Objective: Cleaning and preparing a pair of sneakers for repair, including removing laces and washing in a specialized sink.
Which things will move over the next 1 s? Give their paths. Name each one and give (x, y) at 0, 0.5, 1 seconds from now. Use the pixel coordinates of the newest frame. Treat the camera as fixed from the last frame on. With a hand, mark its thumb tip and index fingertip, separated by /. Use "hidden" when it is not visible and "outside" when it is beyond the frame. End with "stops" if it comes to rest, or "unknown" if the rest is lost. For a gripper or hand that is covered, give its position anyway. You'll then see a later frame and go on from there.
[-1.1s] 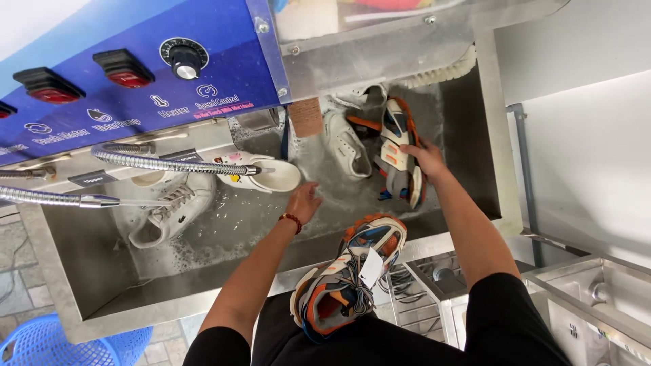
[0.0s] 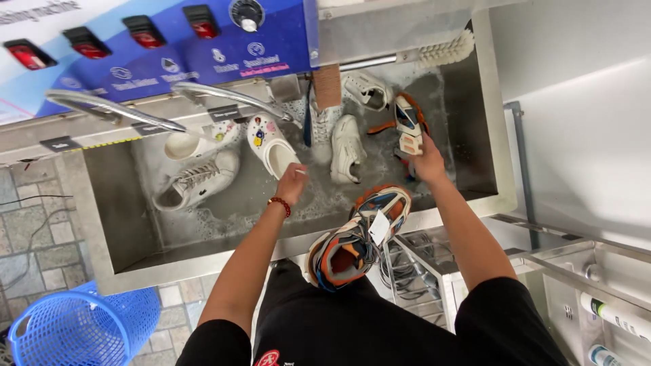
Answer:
orange, grey and blue sneaker: (409, 134) (421, 143) (421, 143)
orange, grey and blue sneaker with white tag: (359, 238) (355, 251) (317, 245)
left hand: (304, 173)/(303, 171) (344, 207)/(345, 215) (316, 204)/(314, 209)
right hand: (410, 152)/(418, 138) (403, 190)/(414, 181) (335, 194)/(355, 170)

